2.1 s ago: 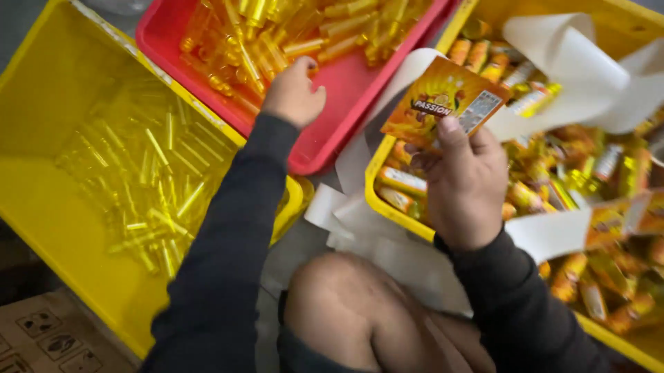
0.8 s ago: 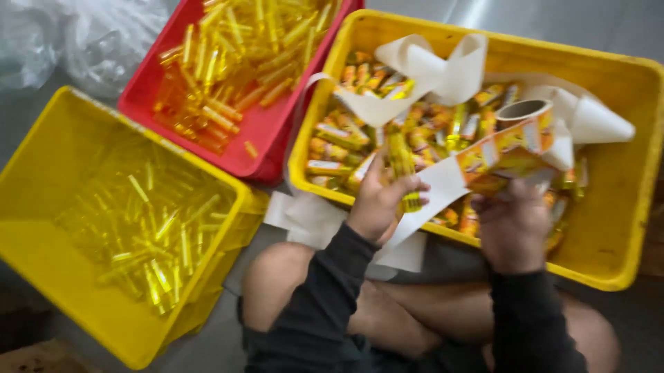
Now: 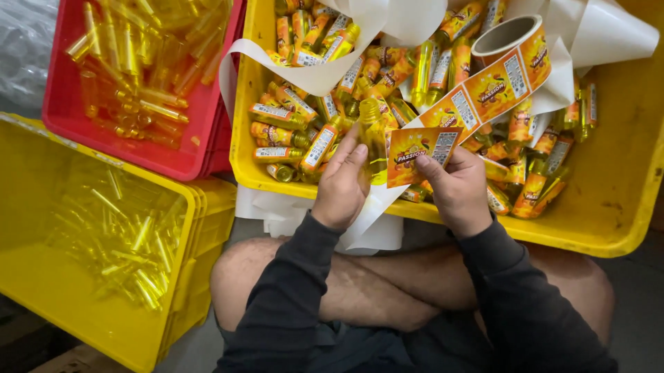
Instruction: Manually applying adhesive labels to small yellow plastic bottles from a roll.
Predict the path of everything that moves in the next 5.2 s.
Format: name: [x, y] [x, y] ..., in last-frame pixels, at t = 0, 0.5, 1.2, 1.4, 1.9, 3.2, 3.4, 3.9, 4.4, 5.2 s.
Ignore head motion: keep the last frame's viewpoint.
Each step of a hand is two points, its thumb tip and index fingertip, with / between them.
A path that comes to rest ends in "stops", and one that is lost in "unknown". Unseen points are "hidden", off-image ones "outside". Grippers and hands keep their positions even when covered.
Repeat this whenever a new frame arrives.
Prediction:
orange Passion label: [422, 154] [413, 156] [407, 159] [407, 159] [405, 159] [397, 169] [401, 167] [402, 170] [405, 174] [407, 171]
small yellow plastic bottle: [373, 140] [379, 139] [381, 143] [380, 143] [383, 144] [377, 160] [386, 162] [389, 166] [401, 169] [403, 166]
left hand: [362, 150]/[362, 120] [366, 153]/[371, 122] [365, 154]/[378, 121] [367, 155]/[378, 123] [379, 162]/[380, 127] [339, 148]/[398, 146] [345, 150]/[405, 141] [361, 157]/[394, 129] [411, 203]/[404, 155] [404, 196]/[394, 148]
right hand: [421, 160]/[419, 157] [411, 164]/[411, 158] [408, 167]/[407, 162] [407, 167]/[407, 161] [407, 166]/[406, 162] [434, 150]/[419, 167] [429, 150]/[420, 162] [427, 147]/[419, 162] [425, 150]/[420, 170] [422, 157]/[421, 177]

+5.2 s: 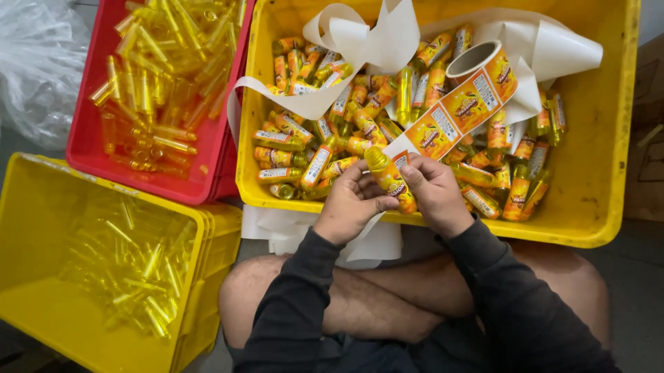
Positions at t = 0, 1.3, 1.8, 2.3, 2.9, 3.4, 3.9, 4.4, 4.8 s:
orange Passion label: [395, 183] [410, 169] hidden hidden hidden hidden hidden hidden hidden
small yellow plastic bottle: [391, 179] [404, 168] hidden hidden hidden hidden hidden hidden hidden
roll of orange labels: [480, 73] [480, 73] [480, 73] [480, 73] [480, 73] [480, 73] [471, 74] [451, 76] [461, 73]
orange Passion label: [433, 134] [433, 134] [433, 134] [433, 134] [433, 134] [433, 134] [431, 136] [390, 155] [414, 151]
left hand: [395, 207]/[382, 164] [397, 185]/[377, 149] [425, 272]/[427, 257] [418, 289]/[396, 279] [366, 354]/[348, 342] [348, 196]/[322, 161] [337, 206]/[336, 178] [296, 199]/[296, 175] [349, 189]/[329, 140]
right hand: [407, 169]/[408, 188] [437, 161]/[432, 155] [452, 168]/[460, 166] [437, 172]/[451, 168] [429, 194]/[439, 188] [424, 178]/[429, 172] [430, 172]/[450, 124] [416, 157]/[408, 138] [434, 153]/[431, 138]

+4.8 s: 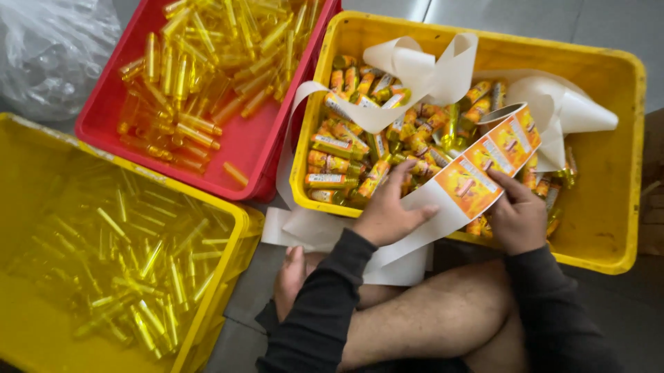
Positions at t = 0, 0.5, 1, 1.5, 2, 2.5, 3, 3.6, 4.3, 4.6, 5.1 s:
orange Passion label: [468, 185] [466, 197] [463, 210] [460, 210] [464, 202] [470, 207] [467, 199] [463, 192] [461, 197] [520, 189] [420, 193]
left hand: [431, 210]/[411, 161] [464, 238]/[442, 185] [452, 235]/[445, 190] [450, 214]/[445, 185] [459, 216]/[462, 188] [447, 215]/[459, 184] [450, 212]/[449, 182] [447, 218]/[445, 182] [453, 228]/[461, 188] [447, 229]/[457, 188] [429, 241]/[403, 185]
right hand: [495, 190]/[492, 177] [497, 196]/[494, 181] [490, 202]/[494, 179] [483, 198]/[515, 180] [473, 218]/[474, 204] [472, 211]/[476, 191] [461, 223]/[468, 202] [467, 219]/[468, 195] [471, 218]/[465, 210] [551, 189]/[543, 182] [418, 227]/[405, 197]

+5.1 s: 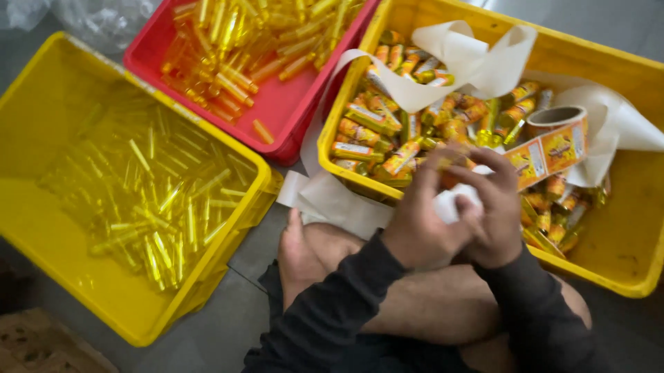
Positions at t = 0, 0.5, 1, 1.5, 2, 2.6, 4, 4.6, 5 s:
orange Passion label: [456, 171] [286, 79] [337, 126] [466, 169] [526, 162] [491, 160] [477, 161] stops
small yellow plastic bottle: [262, 132] hidden hidden hidden [413, 124] [414, 142] [436, 144] [435, 140] [445, 141]
left hand: [470, 205]/[458, 146] [259, 101]/[242, 61] [300, 90]/[279, 80] [281, 107]/[265, 83] [426, 138]/[403, 113] [416, 143]/[399, 132] [434, 154]/[433, 120] [437, 160]/[429, 117] [437, 157]/[440, 118]
right hand: [455, 195]/[448, 166] [297, 78]/[298, 84] [347, 129]/[344, 133] [480, 165]/[476, 160] [544, 161]/[542, 150] [505, 157]/[499, 147] [483, 156]/[479, 145] [478, 162]/[478, 150] [481, 160]/[483, 151]

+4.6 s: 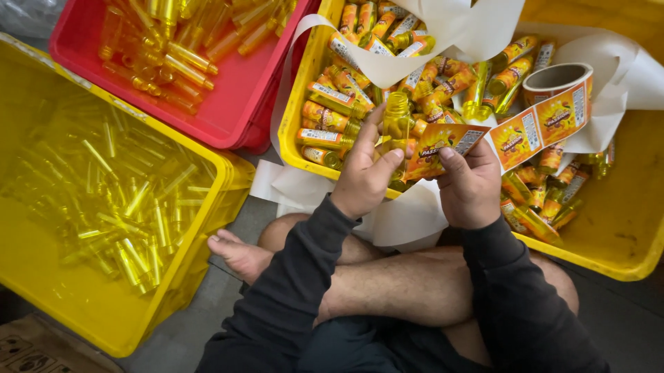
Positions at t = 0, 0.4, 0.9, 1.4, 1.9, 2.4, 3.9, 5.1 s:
orange Passion label: [444, 150] [446, 151] [450, 147] [443, 154] [438, 158] [433, 158] [434, 165] [418, 165]
small yellow plastic bottle: [395, 130] [406, 130] [399, 132] [403, 135] [403, 139] [404, 140] [412, 150] [399, 155]
left hand: [397, 155]/[386, 102] [397, 152]/[398, 103] [395, 152]/[391, 108] [393, 151]/[401, 112] [392, 143]/[401, 113] [393, 147]/[405, 114] [419, 165]/[425, 130] [418, 173]/[412, 130]
right hand: [447, 152]/[449, 135] [449, 150]/[452, 137] [454, 154]/[451, 130] [450, 156]/[446, 144] [443, 153]/[444, 149] [439, 153]/[439, 148] [466, 147]/[446, 155] [447, 148]/[430, 157]

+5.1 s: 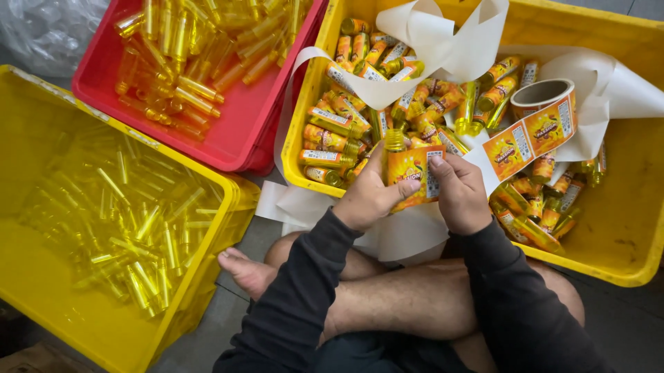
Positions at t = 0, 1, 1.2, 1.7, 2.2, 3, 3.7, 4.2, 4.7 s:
orange Passion label: [415, 176] [418, 179] [419, 179] [416, 176] [404, 180] [389, 175] [420, 152] hidden hidden
small yellow plastic bottle: [396, 168] [416, 173] [417, 172] [411, 171] [399, 178] [379, 172] [411, 148] hidden hidden
left hand: [414, 183]/[406, 144] [425, 203]/[421, 153] [424, 199]/[420, 153] [418, 199]/[412, 162] [402, 193]/[402, 164] [379, 170]/[369, 158] [398, 176]/[365, 131] [420, 201]/[422, 169] [407, 217]/[422, 178]
right hand: [443, 160]/[427, 169] [439, 156]/[427, 173] [438, 155]/[425, 171] [430, 158]/[429, 168] [402, 172]/[400, 158] [402, 172]/[399, 160] [433, 157]/[441, 142] [533, 145]/[556, 126] [537, 124]/[560, 126]

